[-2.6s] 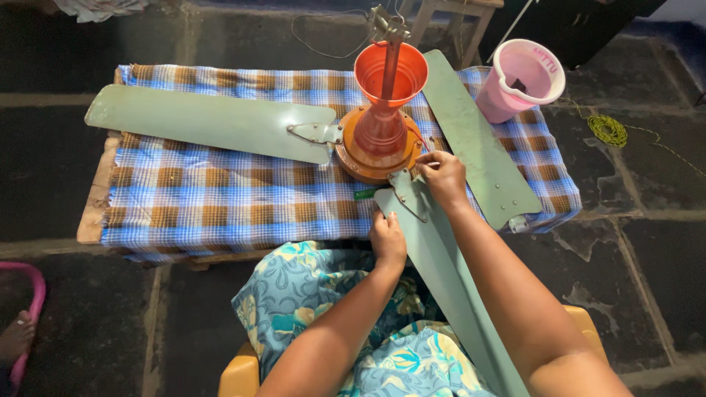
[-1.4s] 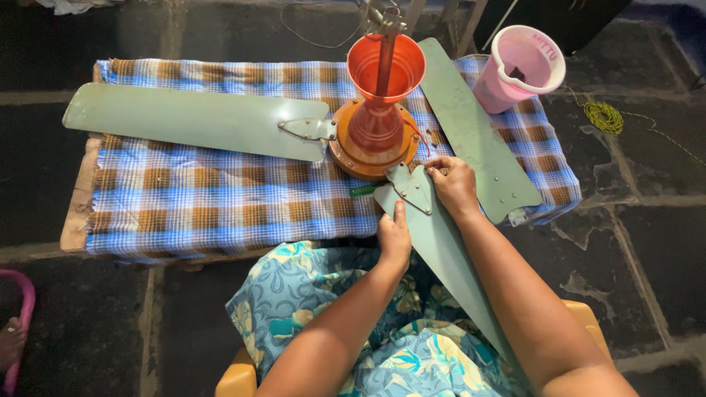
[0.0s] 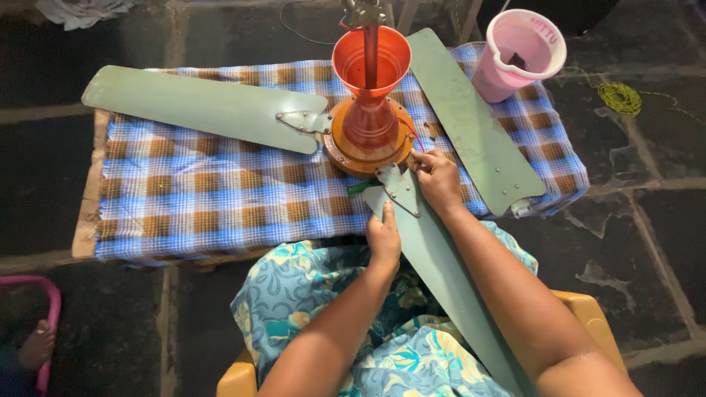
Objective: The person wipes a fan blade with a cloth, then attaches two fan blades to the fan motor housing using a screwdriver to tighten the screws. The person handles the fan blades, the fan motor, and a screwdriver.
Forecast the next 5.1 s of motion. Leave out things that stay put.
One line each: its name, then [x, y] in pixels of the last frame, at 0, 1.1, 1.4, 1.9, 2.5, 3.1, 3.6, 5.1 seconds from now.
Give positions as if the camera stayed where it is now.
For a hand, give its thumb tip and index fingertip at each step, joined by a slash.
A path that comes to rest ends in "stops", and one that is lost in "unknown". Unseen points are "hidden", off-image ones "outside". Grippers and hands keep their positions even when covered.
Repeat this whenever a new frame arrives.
right hand: [417, 166]/[412, 151] [414, 166]/[414, 158] [401, 163]/[397, 155] [394, 162]/[387, 159] [391, 163]/[392, 156] [387, 161]/[399, 156] [395, 159]/[391, 153] [390, 169]/[404, 162]

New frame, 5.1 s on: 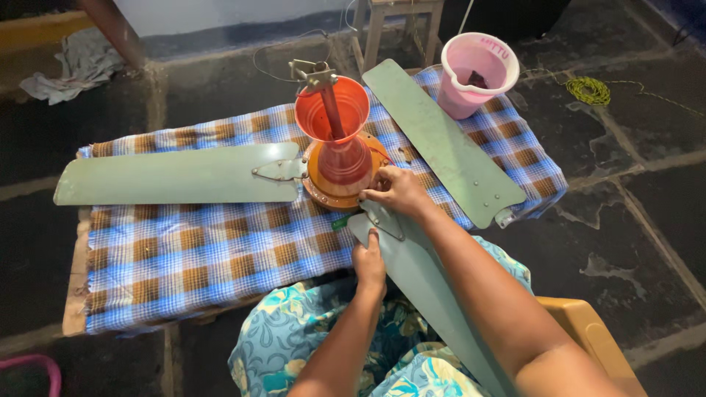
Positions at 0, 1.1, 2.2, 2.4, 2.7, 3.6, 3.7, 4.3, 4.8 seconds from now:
right hand: [367, 197]/[380, 188] [382, 178]/[379, 172] [359, 197]/[358, 194] [356, 198]/[363, 193] [351, 199]/[365, 192] [353, 200]/[358, 191] [353, 199]/[355, 189] [354, 199]/[354, 191] [358, 199]/[357, 196]

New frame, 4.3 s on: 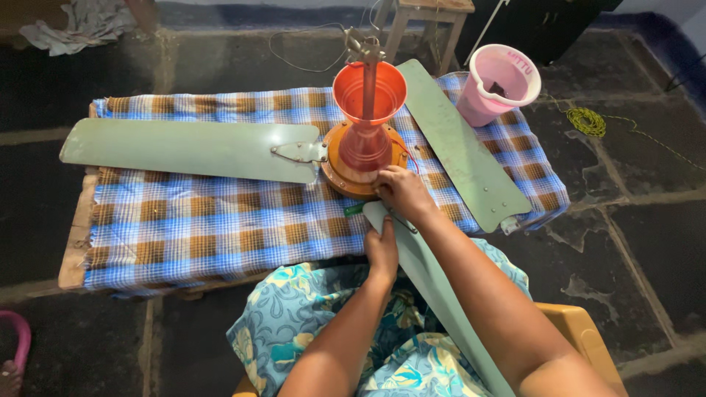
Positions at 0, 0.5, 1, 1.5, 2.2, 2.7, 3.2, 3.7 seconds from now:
pale green fan blade: [439, 292] [439, 295] [438, 294] [435, 294] [440, 299] [463, 299] stops
green-handled screwdriver: [353, 210] [353, 210] [353, 210] [353, 210] [353, 210] [348, 223] [394, 275] [531, 334]
left hand: [388, 218]/[394, 227] [389, 220]/[388, 215] [388, 220]/[389, 218] [389, 220]/[388, 217] [372, 217]/[373, 227] [352, 230]/[341, 222] [416, 285]/[412, 270] [582, 382]/[599, 361]
right hand: [376, 189]/[378, 181] [382, 190]/[381, 187] [379, 190]/[380, 185] [379, 191]/[381, 185] [391, 190]/[403, 195] [472, 292]/[472, 299] [494, 316]/[487, 316] [496, 323]/[495, 314]

